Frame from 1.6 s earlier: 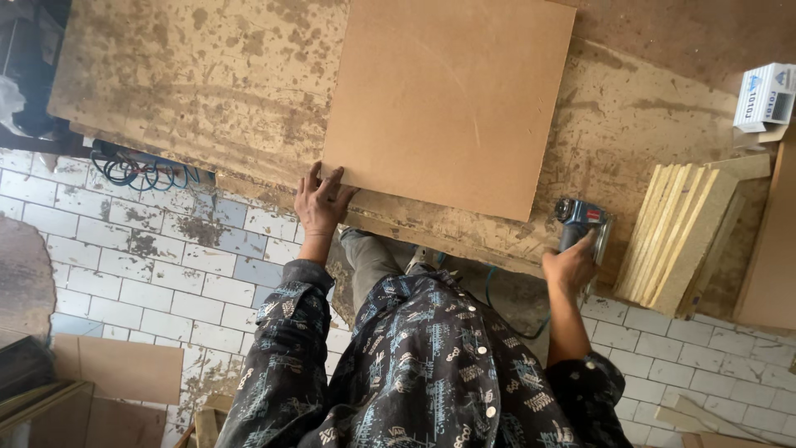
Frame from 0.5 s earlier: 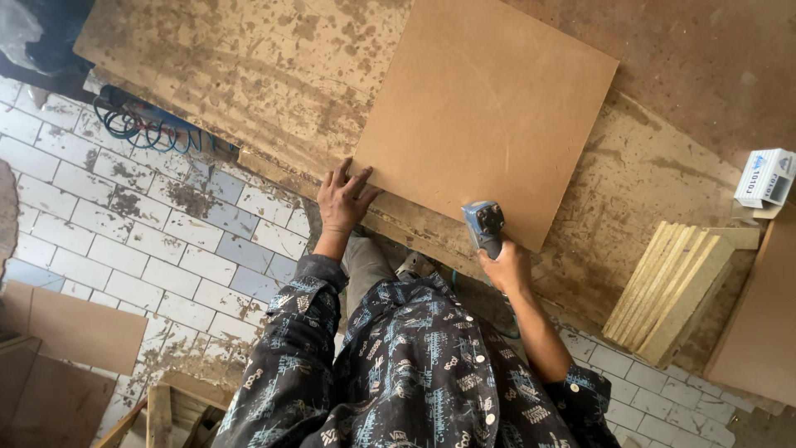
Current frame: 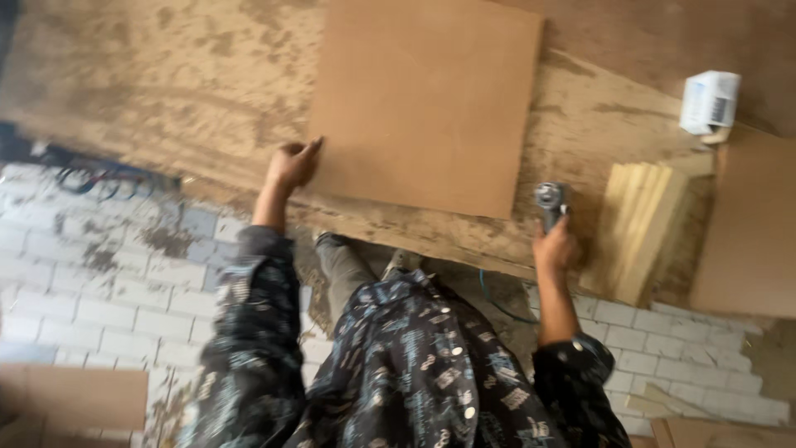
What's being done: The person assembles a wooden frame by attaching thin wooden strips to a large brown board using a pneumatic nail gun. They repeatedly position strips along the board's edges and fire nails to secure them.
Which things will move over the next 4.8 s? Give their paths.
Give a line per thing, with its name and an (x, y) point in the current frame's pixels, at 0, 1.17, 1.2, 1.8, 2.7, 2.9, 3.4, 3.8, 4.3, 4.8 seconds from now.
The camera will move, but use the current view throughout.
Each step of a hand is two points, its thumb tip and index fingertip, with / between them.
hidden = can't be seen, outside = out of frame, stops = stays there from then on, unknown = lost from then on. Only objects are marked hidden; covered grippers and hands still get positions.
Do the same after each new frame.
blue pneumatic nail gun: (551, 205) (548, 215) (548, 215) (548, 215) (548, 215) (548, 215) (548, 215) (548, 215) (557, 214) (421, 214)
square brown board: (425, 100) (399, 89) (399, 87) (401, 95) (408, 109) (406, 109) (405, 113) (405, 111) (416, 115) (388, 117)
left hand: (318, 144)/(309, 153) (279, 171)/(293, 178) (277, 170)/(287, 177) (297, 186)/(276, 162) (313, 213)/(279, 175) (314, 210)/(277, 177) (317, 210)/(277, 175) (317, 209)/(278, 176) (357, 220)/(339, 176) (362, 223)/(359, 182)
right hand: (532, 223)/(557, 220) (433, 253)/(445, 223) (428, 247)/(440, 216) (461, 229)/(482, 202) (448, 241)/(472, 217) (452, 240)/(471, 219) (453, 237)/(473, 219) (455, 235)/(475, 218) (529, 239)/(568, 218) (426, 237)/(434, 227)

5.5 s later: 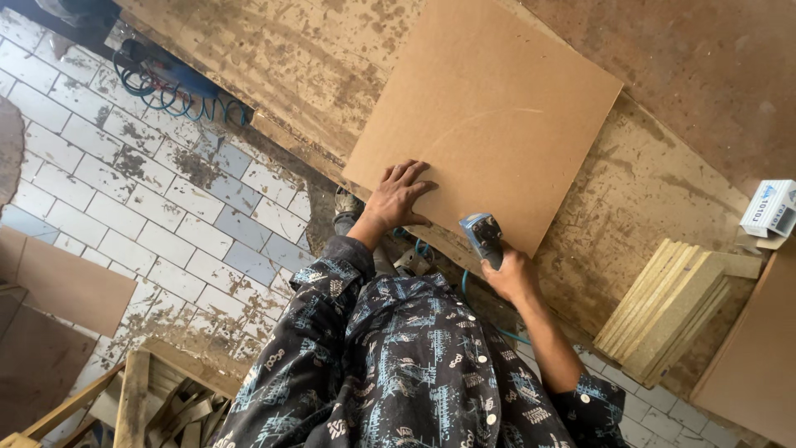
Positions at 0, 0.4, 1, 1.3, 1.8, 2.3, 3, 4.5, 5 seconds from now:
blue pneumatic nail gun: (484, 239) (557, 234) (599, 246) stops
square brown board: (485, 133) (479, 124) (470, 96) (479, 86) (496, 92) (496, 92) (504, 98) (499, 122) (499, 122)
wooden strip with purple stripes: (673, 316) (673, 316) (673, 316) (651, 286) (439, 215) (447, 214) (457, 208) hidden hidden
left hand: (426, 224)/(434, 184) (391, 172)/(357, 134) (389, 160)/(388, 169) (468, 216)/(469, 215) (378, 183)/(375, 165) (399, 204)/(391, 176) (374, 176)/(367, 145) (383, 195)/(368, 172) (383, 196)/(368, 172)
right hand: (484, 258)/(494, 249) (541, 248)/(567, 239) (623, 327)/(662, 340) (627, 322)/(620, 313) (480, 252)/(485, 239) (489, 231)/(491, 221) (518, 242)/(545, 222) (504, 247)/(535, 240) (502, 246)/(533, 239)

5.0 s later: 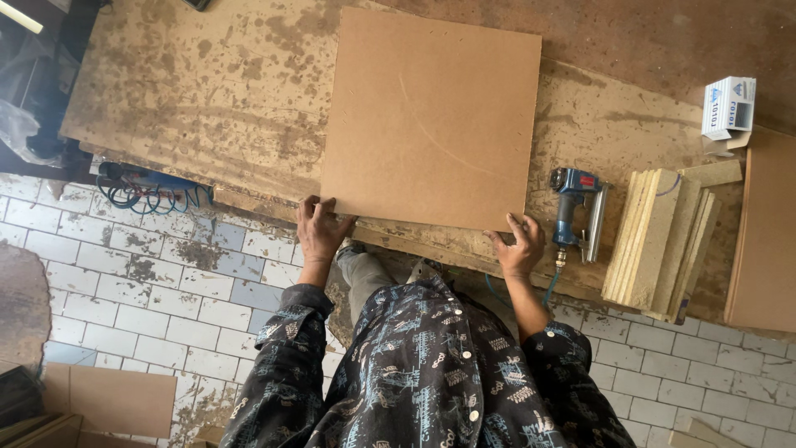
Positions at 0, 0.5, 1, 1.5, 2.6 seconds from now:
blue pneumatic nail gun: (575, 203) (575, 203) (570, 196) (426, 225) (548, 197)
square brown board: (433, 119) (434, 121) (416, 127) stops
left hand: (352, 218)/(331, 201) (354, 218)/(333, 201) (389, 233)/(377, 199) (387, 228)/(378, 207) (331, 172)/(300, 161)
right hand: (484, 233)/(511, 217) (486, 232)/(511, 219) (548, 223)/(583, 197) (433, 250)/(437, 240) (533, 216)/(563, 197)

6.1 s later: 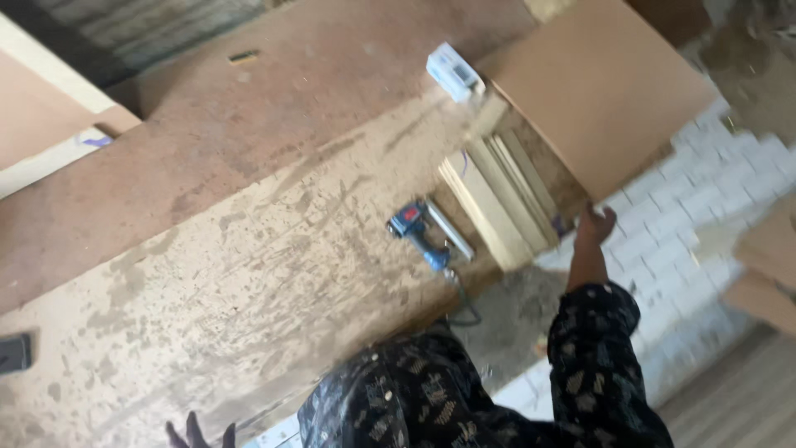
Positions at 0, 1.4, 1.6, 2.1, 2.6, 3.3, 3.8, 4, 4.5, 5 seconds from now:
square brown board: (599, 93) (619, 44) (493, 64) (217, 256) (214, 230) (274, 235) (289, 235) stops
wooden strip with blue curved mark: (488, 209) (488, 209) (489, 200) (493, 180) (393, 292) (330, 323) (341, 317) (343, 320) hidden hidden
left hand: (253, 428)/(214, 412) (308, 349)/(267, 331) (321, 328)/(289, 297) (250, 341)/(256, 336) (242, 295)/(250, 299) (285, 365)/(236, 356) (289, 360)/(257, 353) (290, 360)/(264, 355) stops
right hand: (586, 193)/(604, 198) (680, 132)/(672, 108) (533, 226)/(534, 191) (487, 218)/(513, 196) (434, 294)/(426, 279) (404, 291)/(408, 254) (404, 285)/(408, 263) (406, 287)/(413, 267) (402, 283)/(417, 269) (405, 285)/(420, 270)

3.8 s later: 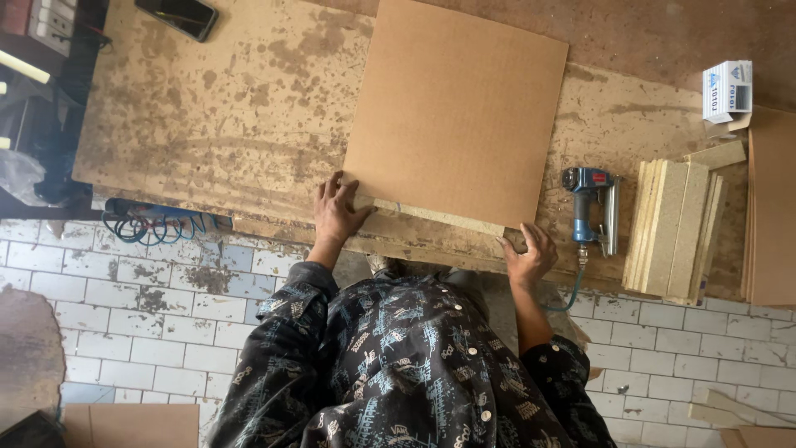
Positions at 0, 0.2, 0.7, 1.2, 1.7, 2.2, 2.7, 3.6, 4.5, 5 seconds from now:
blue pneumatic nail gun: (588, 200) (588, 200) (588, 200) (588, 200) (588, 200) (586, 203) (453, 218) (480, 225) (582, 220) (582, 220)
square brown board: (456, 118) (455, 121) (459, 122) (460, 124) (461, 124) (453, 126) (453, 126) (453, 126) (375, 83) (383, 103)
left hand: (371, 212)/(352, 184) (371, 213)/(356, 191) (370, 213)/(354, 196) (372, 213)/(355, 196) (368, 214)/(354, 197) (410, 228)/(411, 208) (407, 228)/(408, 212) (408, 226)/(406, 209) (370, 172)/(372, 182) (441, 198)/(449, 208)
right hand: (498, 239)/(523, 226) (499, 242)/(524, 232) (500, 237)/(525, 237) (501, 240)/(526, 240) (499, 238)/(525, 240) (565, 220)/(602, 193) (458, 243)/(464, 238) (482, 244)/(494, 228) (661, 289)/(703, 296) (661, 292)/(677, 293)

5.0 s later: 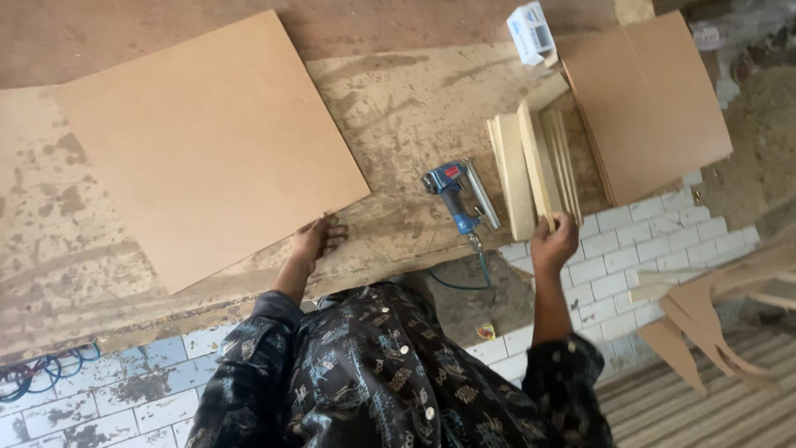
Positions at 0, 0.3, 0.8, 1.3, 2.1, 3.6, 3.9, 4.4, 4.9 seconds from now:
blue pneumatic nail gun: (455, 194) (455, 194) (455, 194) (455, 194) (455, 194) (300, 255) (318, 247) (384, 201) (433, 174)
square brown board: (214, 149) (224, 139) (203, 136) (229, 142) (257, 155) (241, 162) (241, 162) (241, 161) (241, 152)
pale wooden strip: (537, 167) (364, 234) (300, 240) (300, 240) (314, 250) hidden hidden hidden hidden
left hand: (323, 215)/(335, 221) (276, 241)/(289, 240) (198, 287)/(175, 286) (190, 266)/(175, 259) (244, 283)/(191, 277) (284, 280)/(259, 256) (283, 281)/(258, 256) (230, 261)/(189, 255) (173, 225)/(184, 236)
right hand: (543, 217)/(554, 213) (433, 244)/(434, 243) (354, 219)/(361, 188) (380, 207)/(373, 183) (381, 224)/(389, 207) (325, 266)/(334, 253) (341, 259)/(349, 246) (392, 217)/(406, 198) (423, 184)/(445, 155)

